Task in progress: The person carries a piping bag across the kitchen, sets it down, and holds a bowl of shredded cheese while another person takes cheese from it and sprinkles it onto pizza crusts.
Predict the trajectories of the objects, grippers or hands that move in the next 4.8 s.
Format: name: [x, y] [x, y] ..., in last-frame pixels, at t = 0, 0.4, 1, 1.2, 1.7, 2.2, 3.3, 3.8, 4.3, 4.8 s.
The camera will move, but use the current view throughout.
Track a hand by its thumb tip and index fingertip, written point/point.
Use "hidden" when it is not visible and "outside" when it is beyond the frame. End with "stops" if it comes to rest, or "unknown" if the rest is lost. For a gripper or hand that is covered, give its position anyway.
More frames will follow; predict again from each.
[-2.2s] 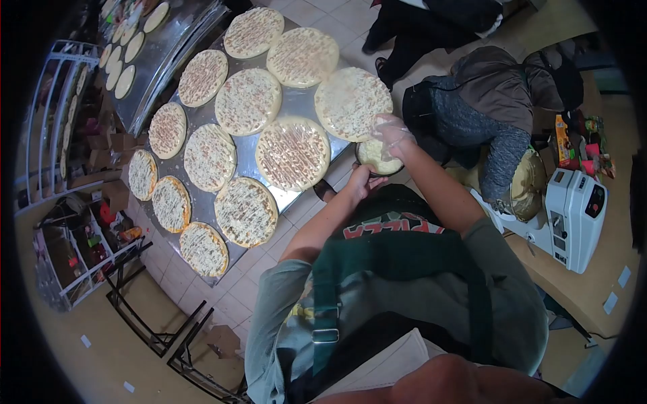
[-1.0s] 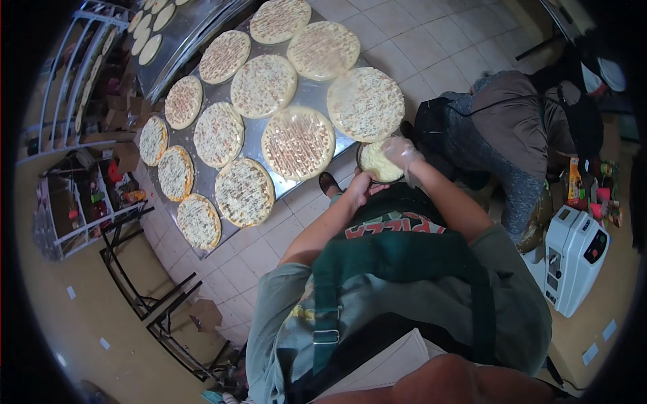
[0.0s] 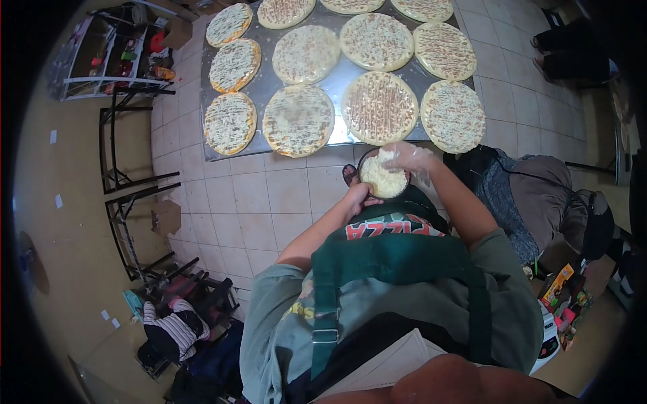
round brown bowl of shredded cheese: [384, 174] [379, 170] [372, 170] [367, 172] [359, 173] [356, 171] [348, 169] [351, 165] [347, 168] [329, 164]
left hand: [371, 191]/[364, 177] [365, 186]/[361, 174] [357, 187]/[354, 173] [353, 189]/[349, 174] [345, 191]/[342, 176] [341, 188]/[340, 174] [332, 185]/[329, 169] [335, 180]/[332, 165] [330, 184]/[326, 166] [311, 184]/[308, 163]
right hand: [383, 167]/[382, 156] [374, 126]/[374, 121] [385, 95]/[385, 91] [383, 78]/[382, 76] [366, 89]/[364, 85] [368, 104]/[367, 102] [332, 193]/[334, 178] [353, 143]/[352, 139] [351, 109]/[353, 101] [396, 85]/[398, 82]

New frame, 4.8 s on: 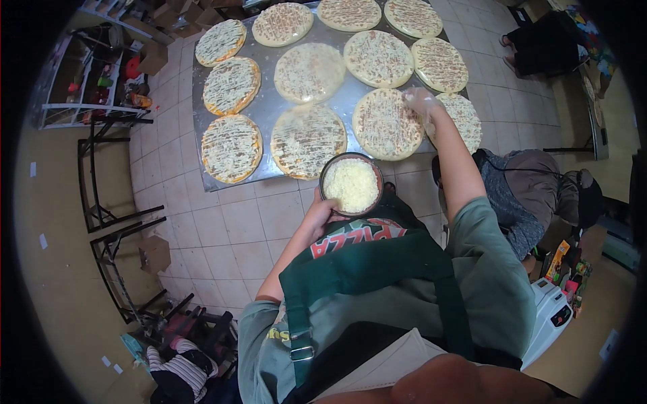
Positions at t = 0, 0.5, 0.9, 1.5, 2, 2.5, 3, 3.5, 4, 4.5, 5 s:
round brown bowl of shredded cheese: [352, 184] [345, 175] [341, 175] [347, 169] [360, 153] [369, 148] [352, 150] [352, 149] [365, 140] [402, 113] [431, 83]
left hand: [338, 205]/[328, 185] [332, 199]/[323, 178] [328, 198]/[322, 181] [332, 192]/[326, 176] [349, 177]/[336, 155] [358, 171]/[347, 152] [342, 173]/[329, 156] [342, 174]/[329, 157] [355, 162]/[342, 146] [392, 131]/[380, 115] [425, 97]/[409, 86]
right hand: [406, 102]/[406, 98] [409, 106]/[406, 93] [412, 141]/[410, 130] [421, 115]/[420, 108] [368, 166]/[371, 156] [380, 150]/[377, 142] [423, 111]/[421, 111] [418, 140]/[421, 134] [423, 135]/[426, 127] [397, 132]/[391, 110] [434, 87]/[428, 76]

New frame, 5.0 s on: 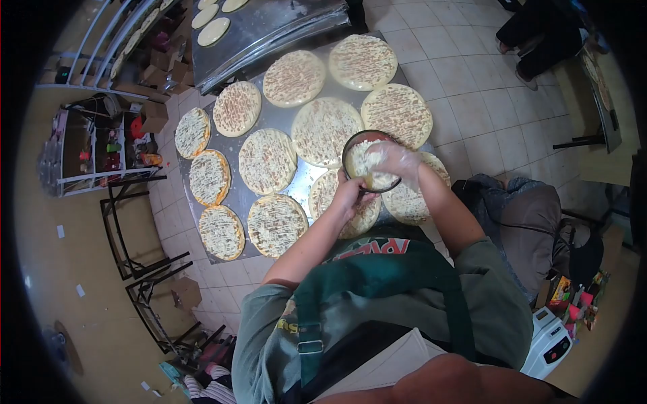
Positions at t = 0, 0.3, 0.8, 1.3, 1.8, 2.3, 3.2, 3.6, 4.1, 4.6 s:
round brown bowl of shredded cheese: [373, 162] [360, 156] [339, 162] [341, 162] [342, 161] [339, 163] [351, 149] [362, 143] [341, 160] [340, 164]
left hand: [363, 185]/[352, 169] [353, 178]/[341, 166] [334, 187]/[324, 175] [335, 186]/[325, 175] [336, 186]/[336, 180] [333, 188]/[331, 182] [345, 173]/[332, 161] [355, 167]/[342, 155] [336, 183]/[325, 171] [335, 188]/[324, 177]
right hand: [372, 172]/[366, 158] [391, 115]/[389, 112] [394, 104]/[392, 98] [412, 101]/[410, 95] [424, 111]/[425, 107] [411, 86]/[408, 85] [355, 149]/[352, 141] [366, 156]/[359, 145] [395, 86]/[392, 84] [377, 108]/[374, 107]

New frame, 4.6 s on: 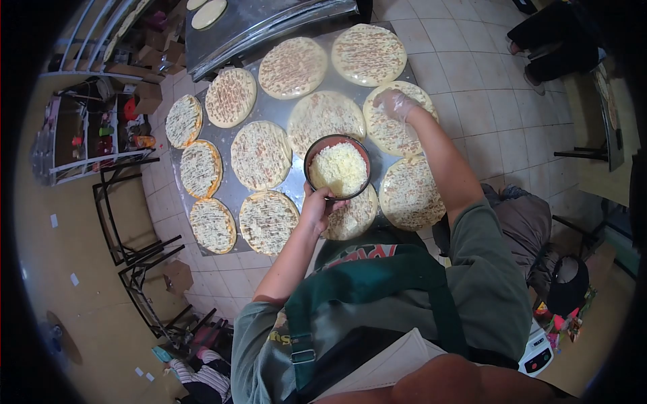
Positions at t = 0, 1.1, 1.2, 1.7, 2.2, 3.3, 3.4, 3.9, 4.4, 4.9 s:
round brown bowl of shredded cheese: [338, 168] [358, 164] [365, 163] [370, 170] [356, 176] [351, 182] [351, 183] [354, 183] [344, 183] [343, 199]
left hand: [331, 194]/[320, 179] [350, 190]/[337, 172] [355, 189]/[340, 168] [360, 195]/[344, 173] [347, 200]/[337, 184] [341, 208]/[347, 204] [341, 208]/[346, 203] [344, 207]/[347, 201] [339, 209]/[344, 205] [336, 227]/[320, 206]
right hand: [382, 108]/[378, 105] [404, 144]/[404, 137] [379, 161]/[377, 148] [372, 188]/[368, 179] [404, 134]/[405, 126] [433, 132]/[432, 129] [430, 140]/[430, 136] [409, 147]/[410, 143] [415, 102]/[416, 102] [331, 207]/[323, 189]

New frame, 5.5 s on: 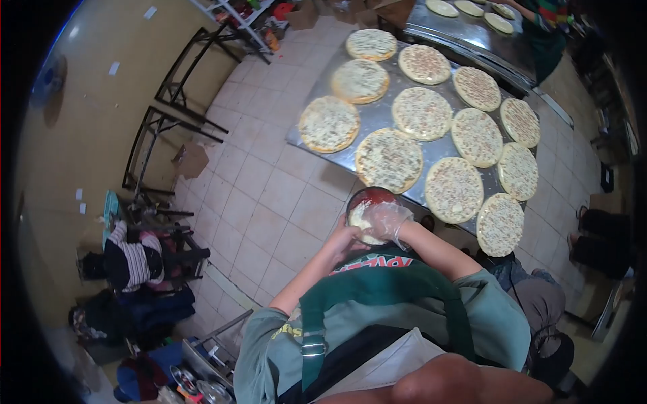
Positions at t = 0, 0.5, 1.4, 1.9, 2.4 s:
round brown bowl of shredded cheese: [374, 215] [288, 231] [244, 107] [268, 58] [337, 19]
left hand: [361, 234]/[354, 214] [283, 253]/[285, 244] [229, 116]/[238, 114] [253, 63]/[263, 62] [322, 22]/[329, 24]
right hand: [367, 230]/[368, 215] [292, 250]/[288, 243] [229, 110]/[240, 109] [262, 56]/[265, 55] [344, 14]/[349, 13]

